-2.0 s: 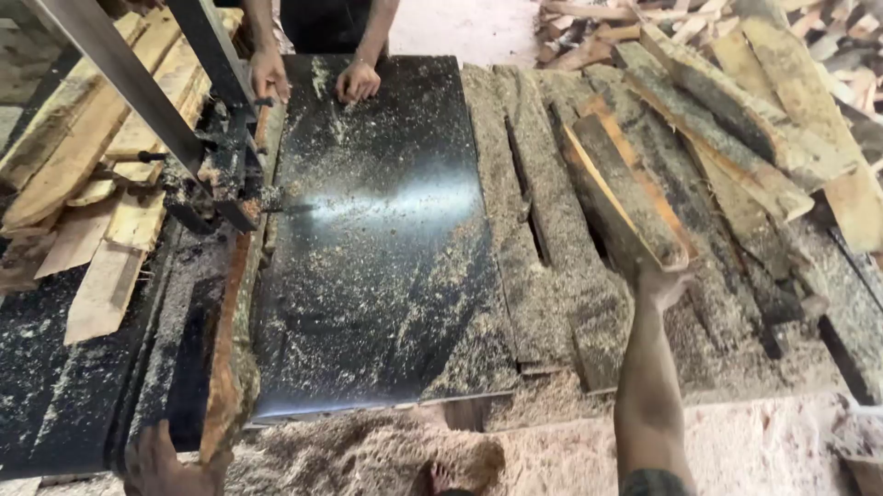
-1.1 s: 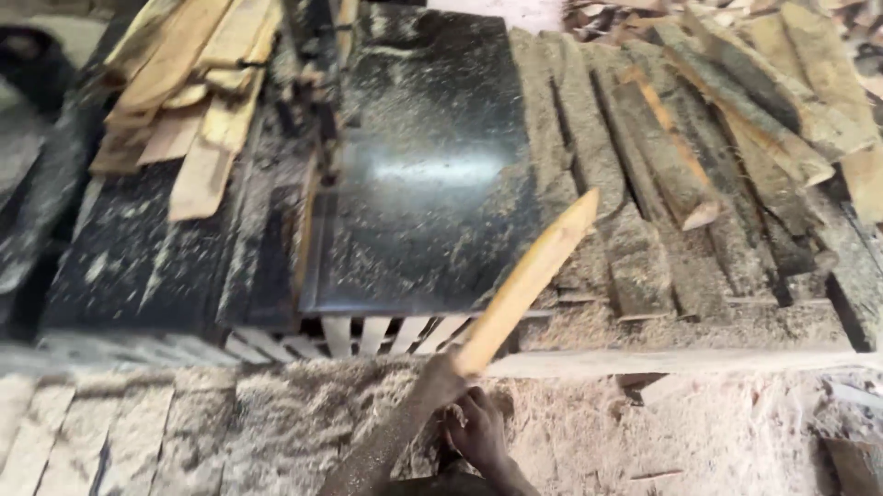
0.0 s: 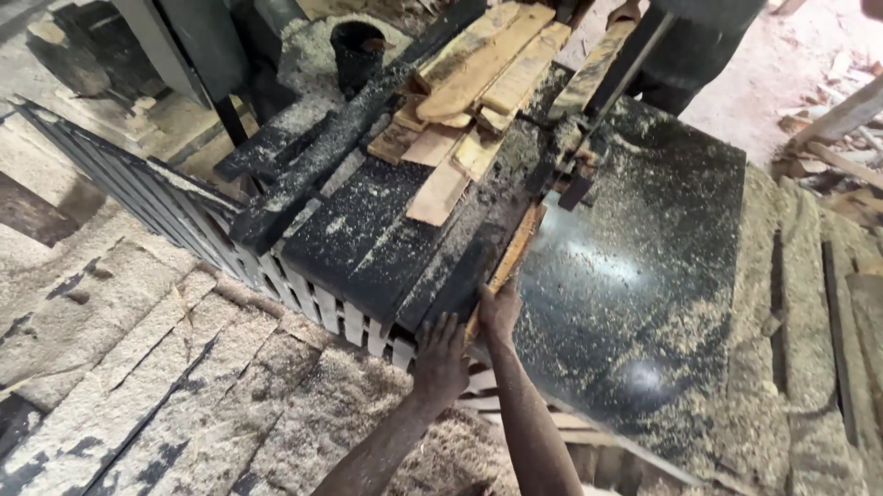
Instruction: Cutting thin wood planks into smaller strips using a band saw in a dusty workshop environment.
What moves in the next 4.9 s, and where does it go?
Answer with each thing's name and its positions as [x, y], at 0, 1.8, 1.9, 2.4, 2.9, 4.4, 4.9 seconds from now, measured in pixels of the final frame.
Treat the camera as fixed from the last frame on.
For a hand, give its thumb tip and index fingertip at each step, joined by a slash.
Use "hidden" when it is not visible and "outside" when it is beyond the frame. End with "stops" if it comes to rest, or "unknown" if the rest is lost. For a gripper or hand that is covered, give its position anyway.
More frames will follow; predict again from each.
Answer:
pointed yellow plank: [512, 255] [466, 80] stops
pale tapered plank: hidden [869, 364] [858, 368] [509, 408] [489, 311] [562, 202] [562, 202]
thin orange plank with bark: [871, 317] [871, 317] [871, 317] [871, 317] [871, 317] [876, 343] [610, 413]
left hand: [467, 356]/[458, 322] [494, 432]/[480, 391] [534, 446]/[506, 407] outside/[459, 487] [438, 406]/[438, 383] [711, 424]/[687, 382] outside/[514, 472]
right hand: [482, 286]/[502, 277] [848, 417]/[863, 412] [855, 419]/[846, 412] outside [473, 379]/[489, 360] [856, 401]/[851, 397] outside/[555, 493]

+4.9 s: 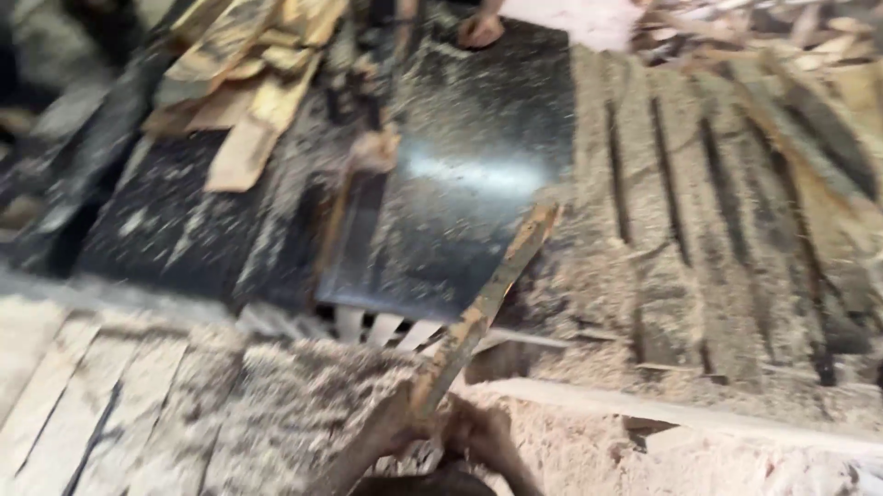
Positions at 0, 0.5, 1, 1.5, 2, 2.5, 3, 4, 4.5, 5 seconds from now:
thin orange plank with bark: [483, 310] [310, 340] [325, 273] [342, 209] [349, 183] [345, 195] [431, 86] hidden hidden hidden
dark bark-covered plank: [767, 197] [767, 197] [767, 197] [767, 197] [767, 197] [767, 197] [767, 197] [698, 250] [528, 317] [554, 382]
left hand: [435, 435]/[408, 392] [179, 455]/[64, 434] [303, 434]/[289, 379] [304, 337]/[287, 299] [329, 254]/[313, 230] [357, 255]/[316, 226] [628, 311]/[613, 267] [605, 275]/[599, 267] [392, 481]/[410, 441] [431, 457]/[437, 438]
right hand: [461, 424]/[454, 396] [310, 427]/[331, 364] [295, 298]/[335, 274] [319, 229]/[348, 217] [329, 257]/[337, 241] [517, 387]/[527, 372] [768, 287]/[853, 295] [679, 270]/[661, 274] [456, 409]/[450, 410] outside

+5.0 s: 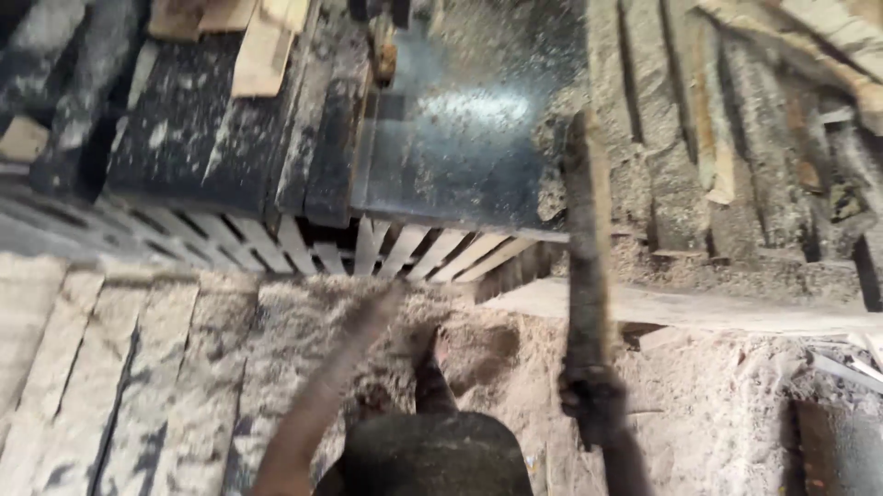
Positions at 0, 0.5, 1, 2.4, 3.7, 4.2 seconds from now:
dark bark-covered plank: [589, 262] [468, 251] [363, 201] [364, 117] [370, 93] [372, 90]
left hand: [471, 345]/[472, 333] [411, 357]/[406, 327] [339, 337]/[331, 320] [345, 267]/[332, 236] [348, 231]/[329, 190] [362, 201]/[337, 156]
right hand: [594, 368]/[570, 369] [439, 317]/[464, 293] [332, 242]/[376, 213] [332, 227]/[366, 196] [337, 188]/[367, 167] [341, 149]/[357, 129]

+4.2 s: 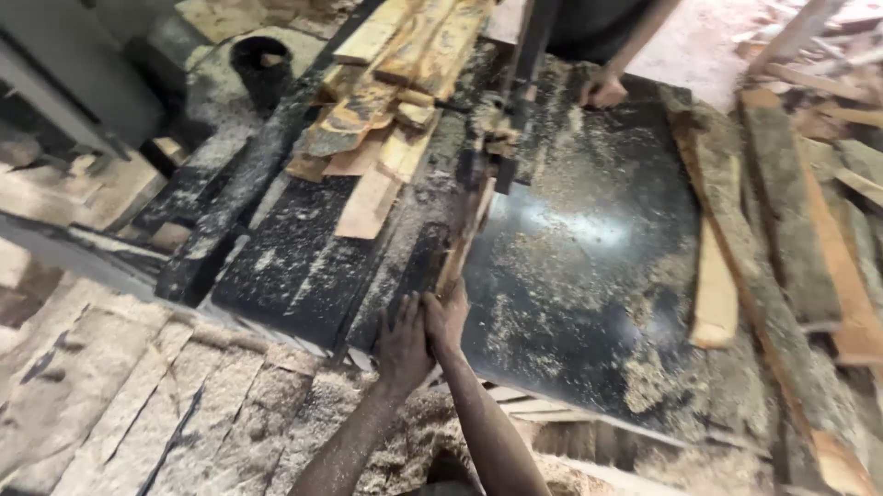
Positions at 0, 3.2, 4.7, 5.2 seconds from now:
long bark-covered strip: [759, 287] [430, 325] hidden hidden
flat pale yellow plank: [713, 269] [713, 269] [480, 439] [399, 418]
left hand: [437, 339]/[422, 292] outside/[379, 482] outside outside
right hand: [427, 288]/[447, 267] [386, 439]/[423, 364] outside/[495, 489] [378, 462]/[421, 413]

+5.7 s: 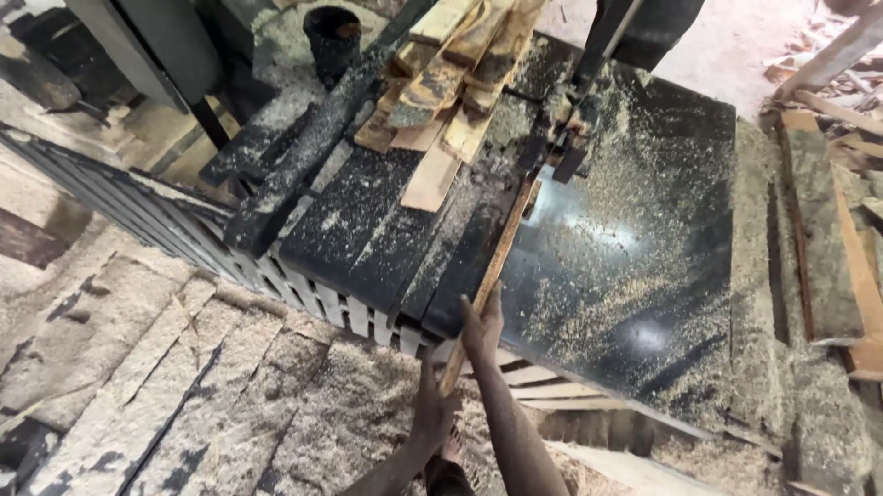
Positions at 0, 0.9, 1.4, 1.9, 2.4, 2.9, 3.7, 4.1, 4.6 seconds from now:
flat pale yellow plank: [490, 282] [528, 212] [582, 194] [567, 216] hidden hidden hidden hidden hidden
wide grey-barked reddish plank: [822, 227] [822, 227] [822, 227] [774, 251] [552, 408] [464, 360] [509, 240] [519, 222] [550, 177]
left hand: [460, 401]/[430, 347] [481, 272]/[480, 276] [481, 287]/[457, 257] [500, 306]/[475, 274] unknown
right hand: [464, 297]/[498, 277] [490, 272]/[499, 259] [705, 279]/[695, 284] [699, 325]/[746, 314] [505, 471]/[544, 429] [419, 397]/[473, 365] [483, 281]/[507, 265] [483, 291]/[500, 273] [674, 292]/[682, 283]

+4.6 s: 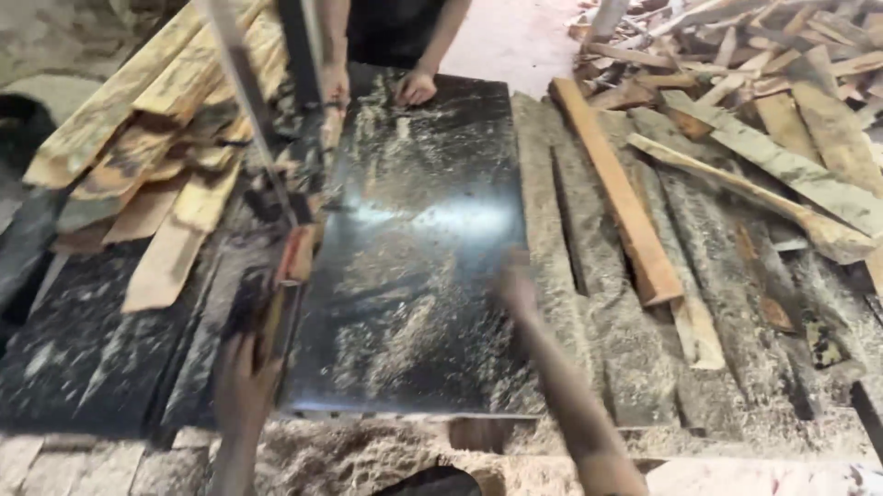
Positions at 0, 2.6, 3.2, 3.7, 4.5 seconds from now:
thick orange plank: [615, 190] [256, 376] [256, 268] [291, 238] [345, 147]
left hand: [279, 362]/[247, 335] outside [283, 388]/[269, 326] [258, 372]/[230, 333] [384, 402]/[363, 371]
right hand: [489, 281]/[496, 269] [249, 491]/[288, 432] [270, 362]/[282, 325] [512, 313]/[517, 287] [484, 393]/[506, 374]

